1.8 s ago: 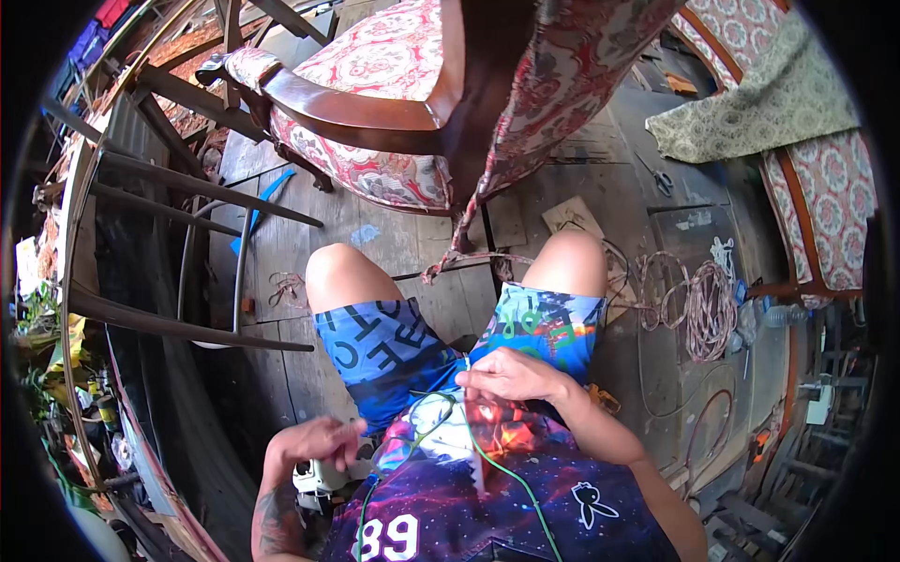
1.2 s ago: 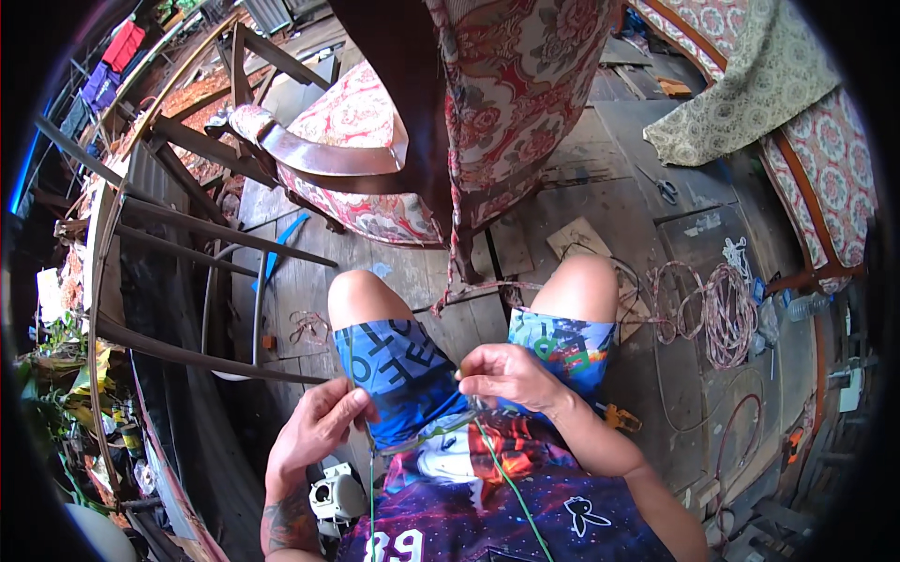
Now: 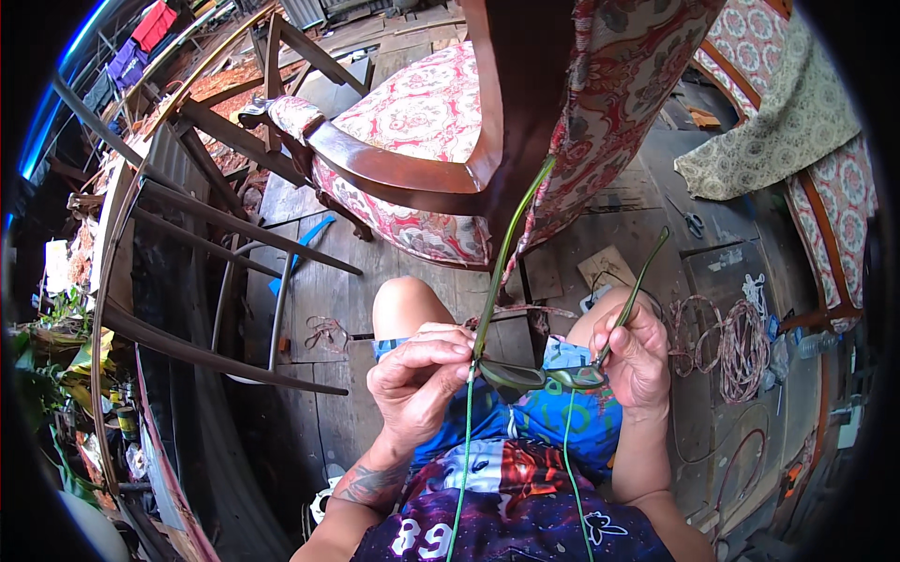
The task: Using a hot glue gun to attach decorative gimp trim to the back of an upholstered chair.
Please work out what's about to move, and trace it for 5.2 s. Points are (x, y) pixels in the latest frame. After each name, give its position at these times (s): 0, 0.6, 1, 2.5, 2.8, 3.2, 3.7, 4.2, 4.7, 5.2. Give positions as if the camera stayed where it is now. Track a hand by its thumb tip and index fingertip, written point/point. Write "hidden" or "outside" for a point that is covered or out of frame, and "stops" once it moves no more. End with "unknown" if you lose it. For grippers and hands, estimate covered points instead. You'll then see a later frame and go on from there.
yellow hot glue gun: (628, 448) (628, 448) (628, 448) (628, 448) (628, 448) (628, 448) (628, 448) (632, 457) (672, 445) (789, 358)
left hand: (473, 370)/(463, 354) (399, 369)/(423, 313) (424, 379)/(425, 341) unknown
right hand: (617, 330)/(611, 328) (577, 325)/(575, 318) (577, 347)/(573, 333) unknown

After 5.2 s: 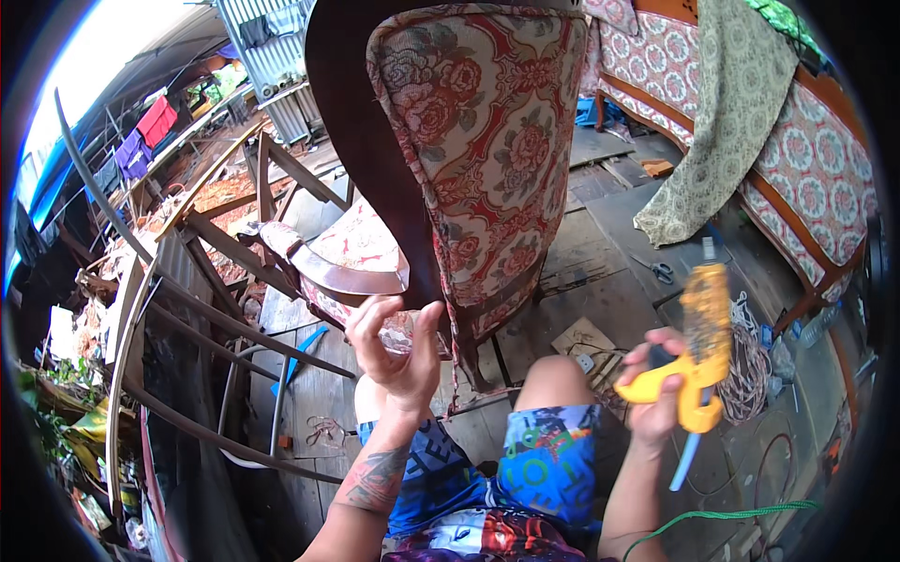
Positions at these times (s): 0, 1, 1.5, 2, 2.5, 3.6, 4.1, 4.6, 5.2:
yellow hot glue gun: (702, 344) (603, 335) (707, 267) (690, 264) (679, 273) (632, 301) (597, 312) (611, 304) (633, 338)
red and white gimp trim: (453, 323) (453, 323) (453, 323) (453, 323) (453, 323) (453, 323) (453, 323) (453, 323) (478, 279)
left hand: (431, 308)/(392, 299) (415, 216)/(377, 202) (403, 199)/(347, 186) (384, 181)/(331, 184) (349, 129)/(291, 126) (371, 115)/(302, 103) (378, 112)/(305, 85) (324, 122)/(289, 95) (465, 184)/(382, 149)
right hand: (676, 376)/(668, 340) (591, 373)/(577, 334) (686, 282)/(677, 250) (671, 272)/(671, 251) (661, 287)/(656, 261) (612, 330)/(609, 290) (583, 350)/(584, 307) (592, 340)/(585, 300) (619, 375)/(617, 340)

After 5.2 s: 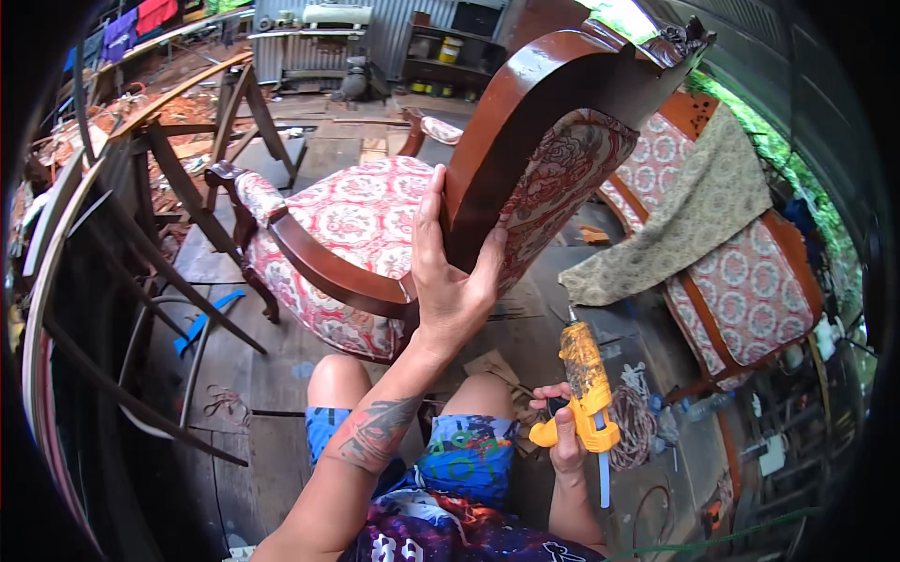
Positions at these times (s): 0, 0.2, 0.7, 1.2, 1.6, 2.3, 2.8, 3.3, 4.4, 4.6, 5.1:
yellow hot glue gun: (585, 385) (586, 383) (576, 363) (528, 374) (526, 377) (554, 389) (559, 392) (546, 394) (535, 372) (527, 374) (528, 369)
red and white gimp trim: (470, 281) (474, 277) (484, 267) (465, 271) (462, 253) (491, 220) (505, 224) (498, 231) (500, 259) (504, 262) (496, 262)
left hand: (497, 233)/(438, 172) (500, 236)/(445, 176) (477, 278)/(469, 258) (473, 281)/(458, 263) (461, 264)/(460, 252) (483, 276)/(491, 228) (497, 271)/(500, 228) (487, 242)/(471, 227) (483, 288)/(495, 264) (490, 291)/(503, 271) (483, 289)/(493, 271)
right hand: (562, 410)/(561, 382) (563, 404)/(562, 378) (543, 389)/(540, 365) (493, 402)/(503, 378) (494, 406)/(504, 381) (521, 422)/(523, 396) (516, 421)/(523, 394) (501, 422)/(513, 396) (473, 388)/(504, 360) (467, 392)/(495, 367) (473, 388)/(495, 366)

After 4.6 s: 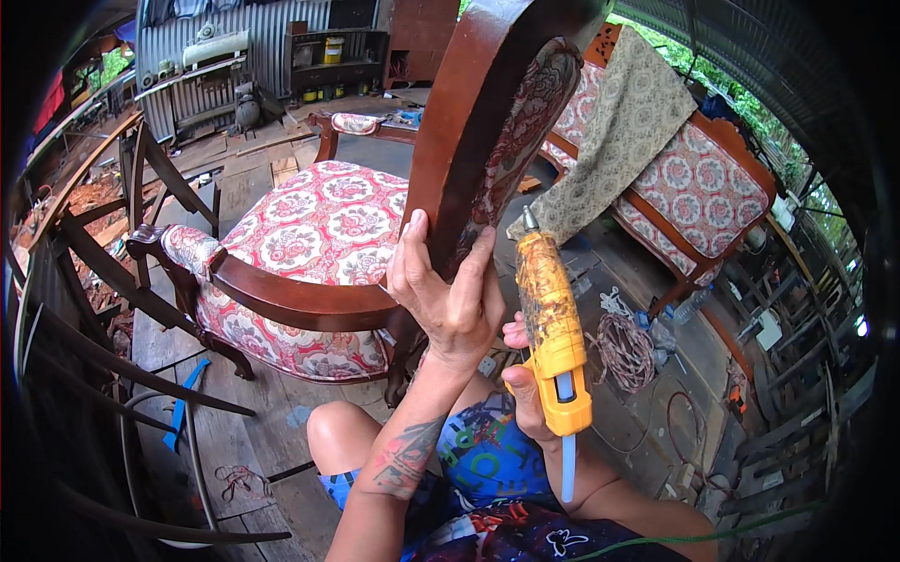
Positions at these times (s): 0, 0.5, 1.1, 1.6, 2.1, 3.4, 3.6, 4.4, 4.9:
yellow hot glue gun: (551, 330) (548, 325) (533, 331) (483, 343) (494, 313) (492, 293) stops
red and white gimp trim: (484, 225) (476, 227) (443, 247) (436, 228) (425, 216) (421, 208) stops
left hand: (476, 260)/(488, 234) (469, 260)/(478, 236) (448, 268)/(433, 242) (435, 243)/(426, 235) (425, 233)/(408, 232) (412, 224)/(389, 242) (413, 225)/(391, 242) unknown
right hand: (499, 372)/(514, 335) (501, 366)/(513, 335) (511, 369)/(505, 350) (470, 383)/(459, 334) (471, 364)/(486, 297) (459, 340)/(478, 315) (456, 338)/(473, 317) (456, 341)/(472, 326) (464, 342)/(473, 332)

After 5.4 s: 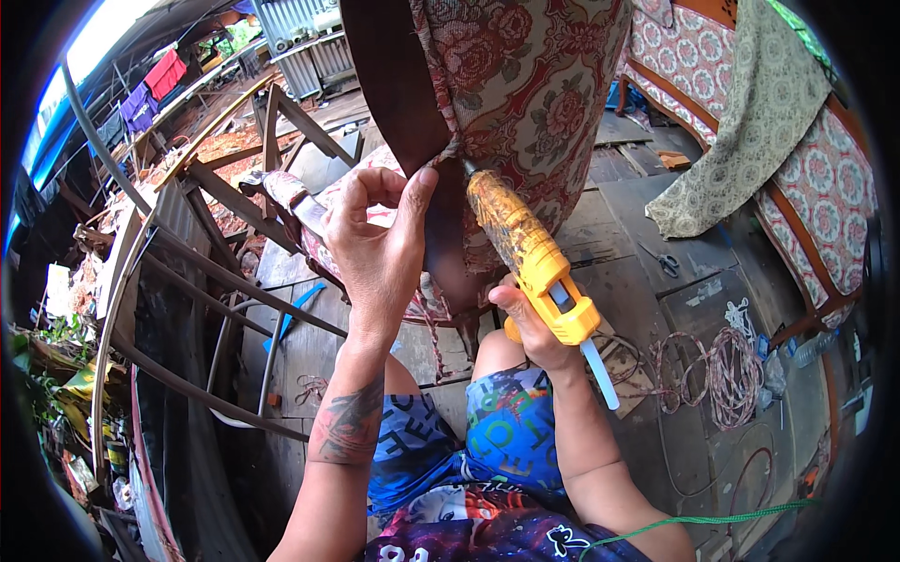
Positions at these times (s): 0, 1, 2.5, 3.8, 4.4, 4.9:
yellow hot glue gun: (532, 257) (532, 261) (533, 267) (513, 280) (543, 305) (638, 446)
red and white gimp trim: (437, 160) (437, 162) (437, 161) hidden (436, 164) (446, 191)
right hand: (487, 297)/(505, 289) (489, 301)/(507, 295) (493, 303)/(507, 296) (480, 311)/(507, 281) (514, 332)/(531, 311) (628, 447)/(660, 452)

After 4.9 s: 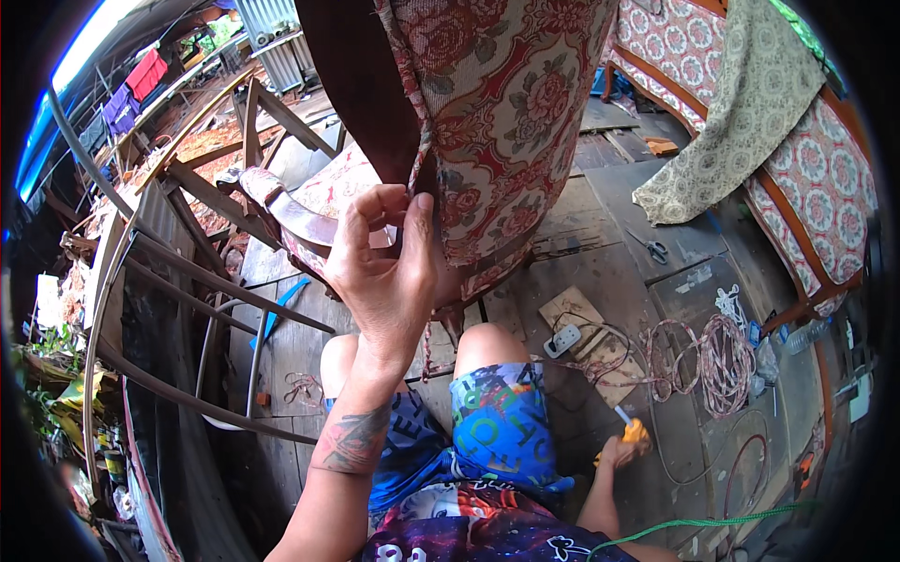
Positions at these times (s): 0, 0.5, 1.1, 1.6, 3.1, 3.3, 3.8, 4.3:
yellow hot glue gun: (630, 436) (600, 448) stops
red and white gimp trim: (415, 185) (437, 191) (437, 194) (435, 190) (439, 180) (437, 175) stops
left hand: (418, 202)/(402, 191) (442, 208)/(427, 201) (429, 229)/(424, 209) (370, 149)/(395, 130) (379, 150)/(420, 136) (397, 155)/(423, 139) (398, 160)/(423, 144) (393, 186)/(416, 167)
right hand: (620, 437)/(652, 442) (606, 430)/(609, 439) (435, 208)/(444, 196) (440, 210)/(448, 194) (445, 214)/(447, 187) (440, 213)/(443, 180) (437, 213)/(439, 183) (432, 214)/(435, 184)

